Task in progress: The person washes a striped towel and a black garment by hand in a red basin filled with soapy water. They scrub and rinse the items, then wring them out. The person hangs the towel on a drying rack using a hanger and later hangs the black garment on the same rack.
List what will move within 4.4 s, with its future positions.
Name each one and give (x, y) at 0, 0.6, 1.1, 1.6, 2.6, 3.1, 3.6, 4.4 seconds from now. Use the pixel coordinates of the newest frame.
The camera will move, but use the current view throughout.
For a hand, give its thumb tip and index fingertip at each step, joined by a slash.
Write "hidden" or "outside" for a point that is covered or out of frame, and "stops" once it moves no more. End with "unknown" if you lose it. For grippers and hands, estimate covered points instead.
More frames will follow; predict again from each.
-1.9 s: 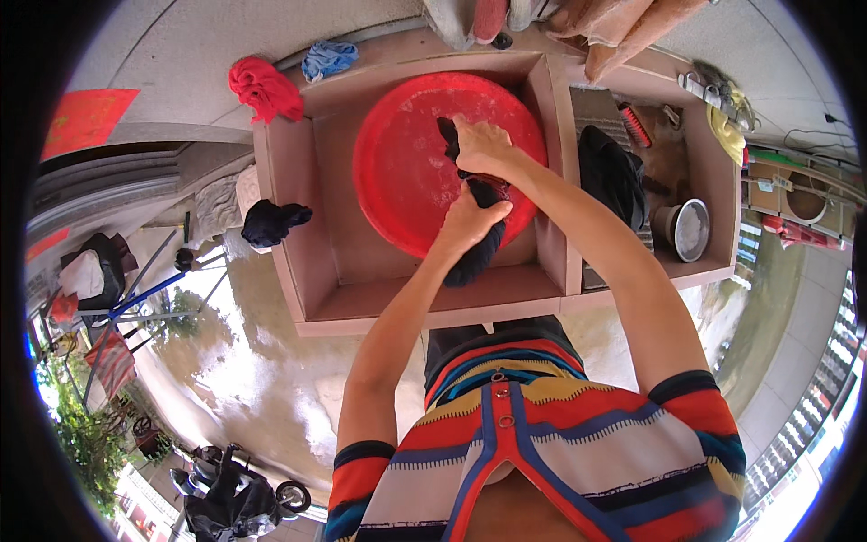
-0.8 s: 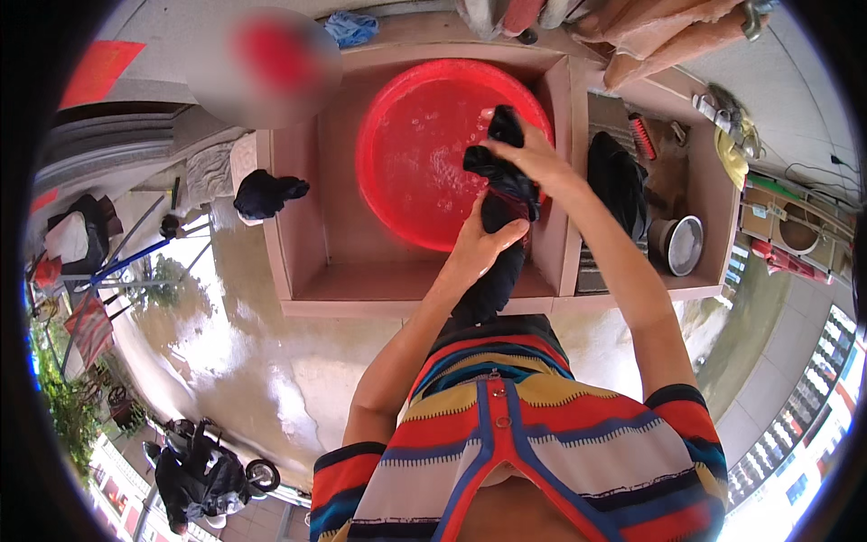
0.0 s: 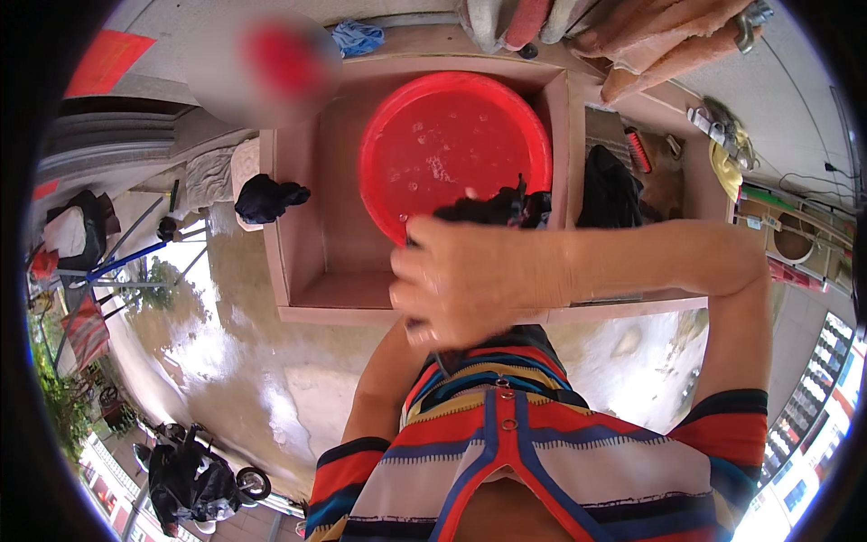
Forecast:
black garment with red stripes: (499, 211) (552, 219) (596, 189) (586, 203) (574, 241) (627, 196) (595, 205) (584, 228)
left hand: (442, 202)/(509, 202) (476, 207)/(476, 171) (614, 254)/(626, 246) (615, 253)/(627, 242) (522, 176)/(558, 203) (593, 224)/(588, 196) (611, 266)/(612, 261) (621, 277)/(631, 267)
right hand: (449, 321)/(440, 311) (587, 208)/(597, 193) (559, 138)/(570, 131) (540, 160)/(528, 147) (560, 356)/(577, 348) (625, 144)/(623, 153) (554, 157)/(558, 153) (537, 160)/(536, 160)

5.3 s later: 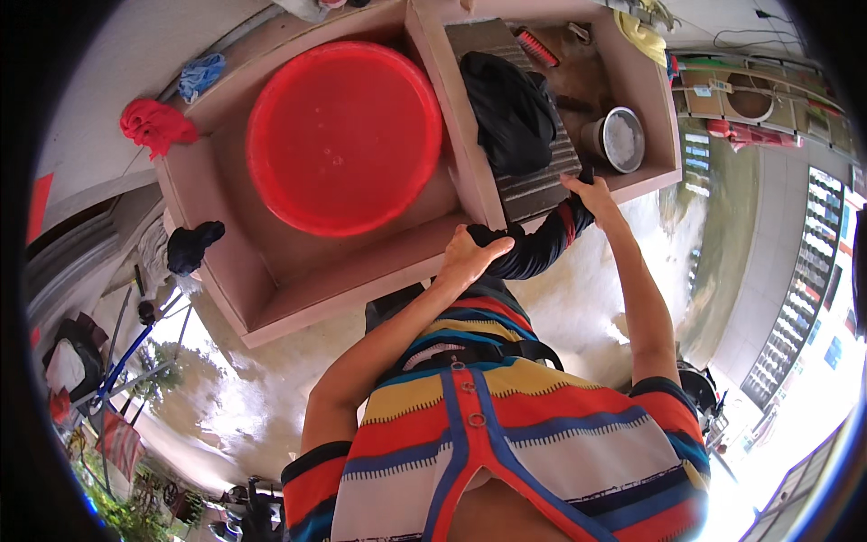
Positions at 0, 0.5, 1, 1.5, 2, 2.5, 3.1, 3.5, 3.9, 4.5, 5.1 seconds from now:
black garment with red stripes: (536, 248) (525, 241) (522, 225) (525, 222) (474, 203) stops
small dark navy garment: (191, 245) (191, 245) (191, 245) (191, 245) (238, 226) (338, 153) (324, 177) (346, 175) (347, 163) (300, 162) (360, 141)
left hand: (512, 242)/(464, 230) (495, 216)/(450, 207) (482, 187)/(453, 197) (315, 205)/(295, 185) (239, 237)/(228, 210) (310, 173)/(296, 153) (301, 145)/(324, 139) (322, 149)/(336, 141) (329, 183)/(324, 179) (316, 144)/(331, 142) (347, 191)/(340, 166)
right hand: (562, 178)/(571, 185) (576, 193)/(576, 200) (584, 196)/(607, 201) (583, 190)/(625, 185) (314, 204)/(315, 165) (378, 123)/(389, 106) (323, 165)/(311, 154) (321, 135)/(331, 125) (364, 169)/(343, 147) (291, 174)/(304, 158) (365, 157)/(346, 135)

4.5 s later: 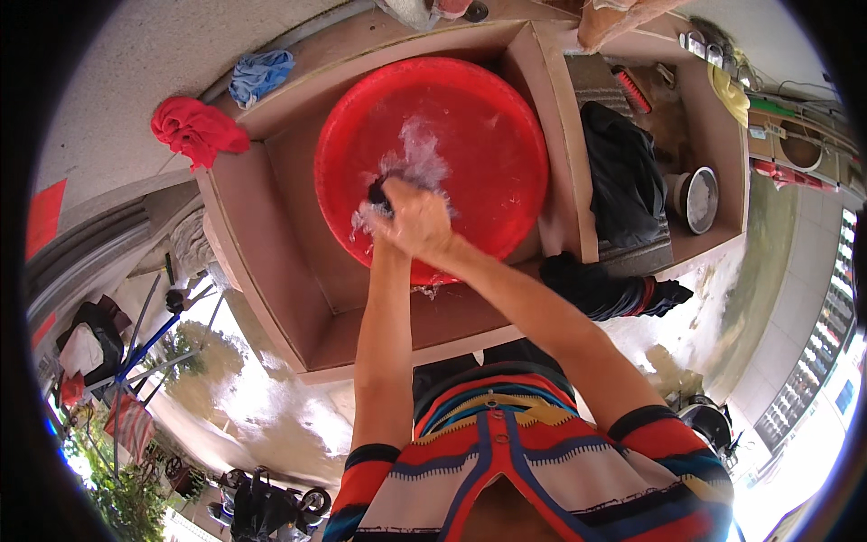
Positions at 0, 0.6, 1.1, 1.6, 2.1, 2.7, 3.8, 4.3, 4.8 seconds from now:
small dark navy garment: (385, 194) (444, 169) (437, 206) (464, 210) (469, 204) (469, 237) (468, 234) (589, 302) (589, 293)
left hand: (402, 173)/(419, 173) (424, 221)/(418, 193) (402, 176)/(448, 182) (470, 204)/(474, 196) (506, 232)/(502, 222) (464, 239)/(503, 240) (495, 235)/(495, 250) (573, 277)/(584, 278) (580, 286)/(570, 318)
right hand: (376, 210)/(392, 192) (449, 188)/(430, 160) (464, 254)/(431, 242) (479, 183)/(449, 167) (454, 186)/(438, 174) (519, 208)/(456, 159) (454, 222)/(452, 211) (607, 305)/(610, 257) (625, 284)/(644, 249)

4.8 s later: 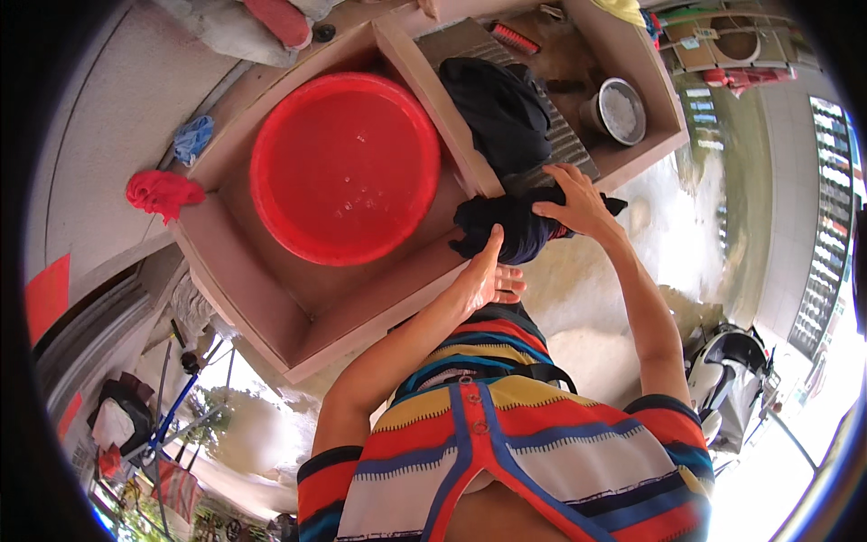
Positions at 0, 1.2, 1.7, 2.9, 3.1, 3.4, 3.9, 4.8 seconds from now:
small dark navy garment: (504, 225) (488, 241) stops
large black garment: (497, 114) (362, 164) (349, 179) (380, 197) (372, 195) (339, 188) (358, 186) (352, 174)
left hand: (493, 222)/(511, 260) (336, 229)/(338, 232) (311, 203)/(291, 174) (344, 193)/(336, 175) (318, 164)/(322, 161) (286, 185)/(312, 169) (342, 202)/(305, 186) (284, 181)/(320, 162)
right hand: (539, 205)/(549, 166) (370, 144)/(378, 121) (364, 149)/(361, 124) (373, 172)/(358, 156) (345, 166)/(342, 153) (301, 256)/(292, 210) (360, 154)/(351, 129) (313, 218)/(291, 187)

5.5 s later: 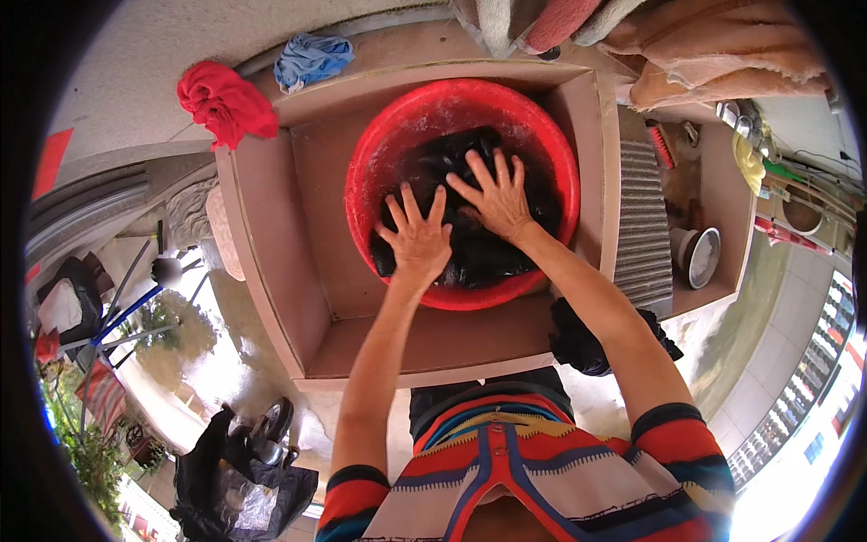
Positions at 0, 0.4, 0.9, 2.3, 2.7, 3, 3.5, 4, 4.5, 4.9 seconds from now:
large black garment: (469, 217) (469, 218) (472, 228) (469, 222) (517, 193) (509, 211) (474, 208) (469, 223) (485, 226) (479, 234)
left hand: (445, 228)/(439, 189) (436, 155)/(431, 154) (420, 176)/(443, 171) (439, 205)/(428, 183) (445, 207)/(450, 194) (321, 255)/(307, 248) (424, 173)/(402, 142) (414, 147)/(409, 142) (423, 162)/(432, 157) (434, 212)/(424, 196)
right hand: (472, 198)/(455, 171) (454, 173)/(454, 151) (437, 160)/(456, 155) (487, 246)/(476, 209) (595, 162)/(539, 152) (607, 166)/(563, 151) (483, 156)/(501, 112) (479, 168)/(478, 139) (448, 180)/(467, 188) (478, 183)/(484, 164)

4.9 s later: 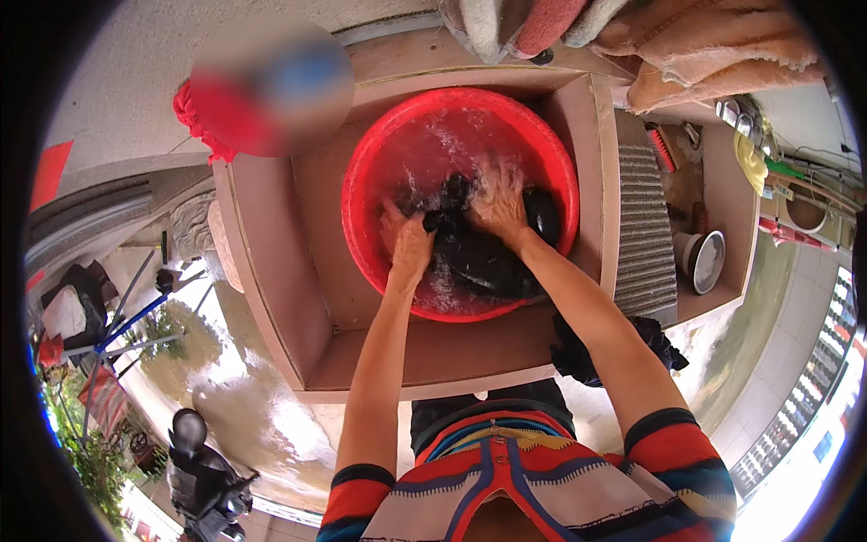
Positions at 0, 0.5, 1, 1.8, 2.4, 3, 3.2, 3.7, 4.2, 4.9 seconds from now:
large black garment: (477, 244) (455, 226) (477, 310) (465, 251) (484, 242) (461, 235) (467, 232) (463, 219) (480, 233) (459, 246)
left hand: (431, 223)/(421, 207) (432, 203)/(423, 173) (453, 278)/(371, 188) (527, 357)/(494, 314) (427, 265)/(412, 226) (441, 207)/(437, 181) (424, 149)/(438, 141) (417, 182)/(399, 169) (454, 236)/(434, 200) (400, 226)/(505, 220)
right hand: (475, 192)/(481, 173) (468, 207)/(485, 131) (511, 316)/(522, 212) (489, 329)/(491, 249) (548, 213)/(551, 167) (483, 192)/(475, 166) (474, 193)/(460, 152) (477, 184)/(471, 136) (484, 170)/(458, 144) (518, 279)/(438, 265)

